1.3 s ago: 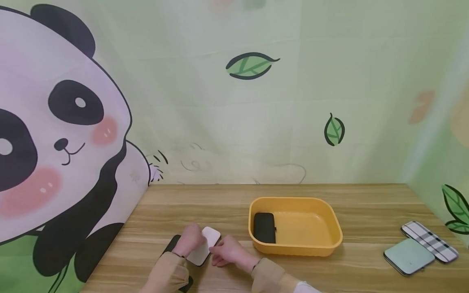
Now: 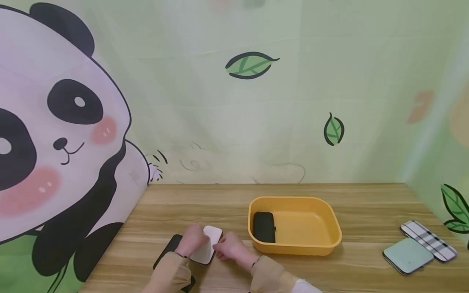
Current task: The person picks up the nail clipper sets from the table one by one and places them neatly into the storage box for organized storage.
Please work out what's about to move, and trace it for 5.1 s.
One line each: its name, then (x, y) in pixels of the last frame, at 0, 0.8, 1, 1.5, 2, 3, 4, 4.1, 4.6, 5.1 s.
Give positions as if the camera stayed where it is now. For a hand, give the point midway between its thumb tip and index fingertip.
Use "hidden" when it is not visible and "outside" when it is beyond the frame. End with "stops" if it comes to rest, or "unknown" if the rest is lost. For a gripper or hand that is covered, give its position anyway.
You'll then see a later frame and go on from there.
white nail clipper case: (207, 245) (209, 245) (209, 245) (208, 245) (208, 244) (207, 239) (209, 233) (211, 232) (216, 229) (224, 227)
left hand: (204, 231) (205, 231) (205, 231) (205, 231) (205, 231) (203, 225) (205, 221) (207, 220) (212, 217) (217, 215)
right hand: (214, 241) (218, 242) (217, 241) (217, 241) (216, 237) (214, 227) (216, 222) (218, 221) (220, 219) (227, 216)

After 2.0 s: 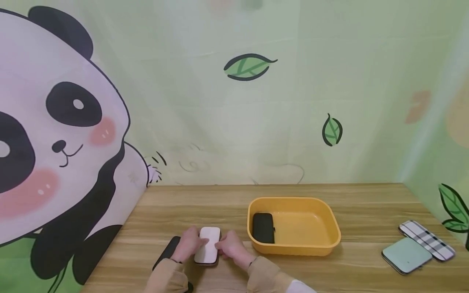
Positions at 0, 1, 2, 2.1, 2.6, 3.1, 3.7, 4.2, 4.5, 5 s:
white nail clipper case: (207, 246) (207, 240) (209, 235) (211, 234) (215, 231) (223, 228) (227, 226) (234, 224) (236, 222) (241, 220)
left hand: (204, 232) (202, 227) (204, 223) (206, 222) (211, 218) (216, 216) (220, 216) (226, 214) (228, 212) (233, 210)
right hand: (215, 238) (213, 229) (215, 224) (217, 222) (219, 220) (226, 217) (230, 216) (236, 214) (238, 212) (243, 210)

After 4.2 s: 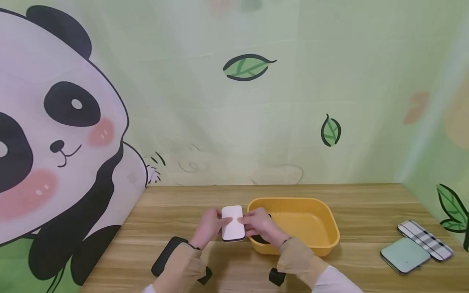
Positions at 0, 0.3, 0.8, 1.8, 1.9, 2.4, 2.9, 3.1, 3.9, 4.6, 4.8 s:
white nail clipper case: (233, 224) (235, 223) (240, 220) (250, 219) (251, 219) (254, 218) (258, 217) (260, 217) (268, 217) (275, 216) (276, 216)
left hand: (225, 214) (227, 213) (232, 210) (241, 210) (242, 209) (245, 209) (249, 208) (250, 207) (249, 205) (246, 203) (246, 203)
right hand: (235, 214) (237, 212) (242, 210) (251, 209) (252, 209) (255, 208) (259, 207) (261, 207) (268, 208) (275, 207) (277, 207)

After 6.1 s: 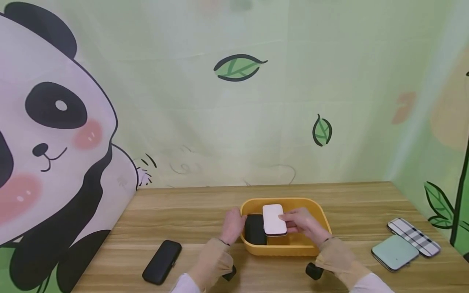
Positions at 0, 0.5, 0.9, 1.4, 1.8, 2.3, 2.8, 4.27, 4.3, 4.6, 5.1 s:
white nail clipper case: (275, 221) (275, 221) (275, 221) (278, 224) (279, 225) (279, 227) stops
right hand: (274, 212) (273, 212) (274, 212) (276, 214) (277, 216) (278, 218) (279, 219) stops

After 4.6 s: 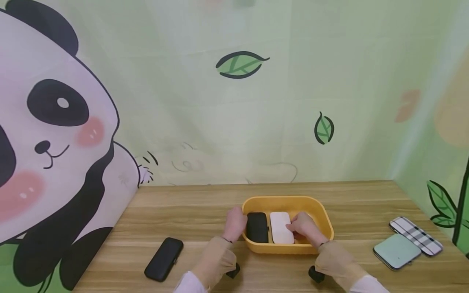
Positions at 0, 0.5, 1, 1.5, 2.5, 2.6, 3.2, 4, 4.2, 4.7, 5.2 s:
left hand: (241, 212) (240, 211) (243, 211) (236, 206) (214, 210) (214, 210) (208, 209) (195, 215) (191, 214) (182, 217) (173, 223)
right hand: (282, 221) (282, 220) (284, 219) (280, 207) (237, 202) (235, 203) (222, 213) (214, 223) (215, 223) (210, 228) (209, 235)

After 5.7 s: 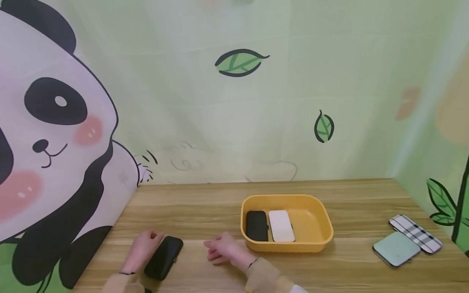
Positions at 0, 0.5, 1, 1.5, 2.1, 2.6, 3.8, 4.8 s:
black nail clipper case: (163, 258) (163, 258) (164, 258) (163, 259) (170, 257) (169, 257) (183, 250) (188, 250)
left hand: (164, 230) (164, 236) (167, 238) (165, 243) (168, 243) (169, 244) (179, 239) (185, 240)
right hand: (207, 237) (199, 244) (194, 249) (187, 254) (181, 256) (179, 258) (191, 245) (196, 240)

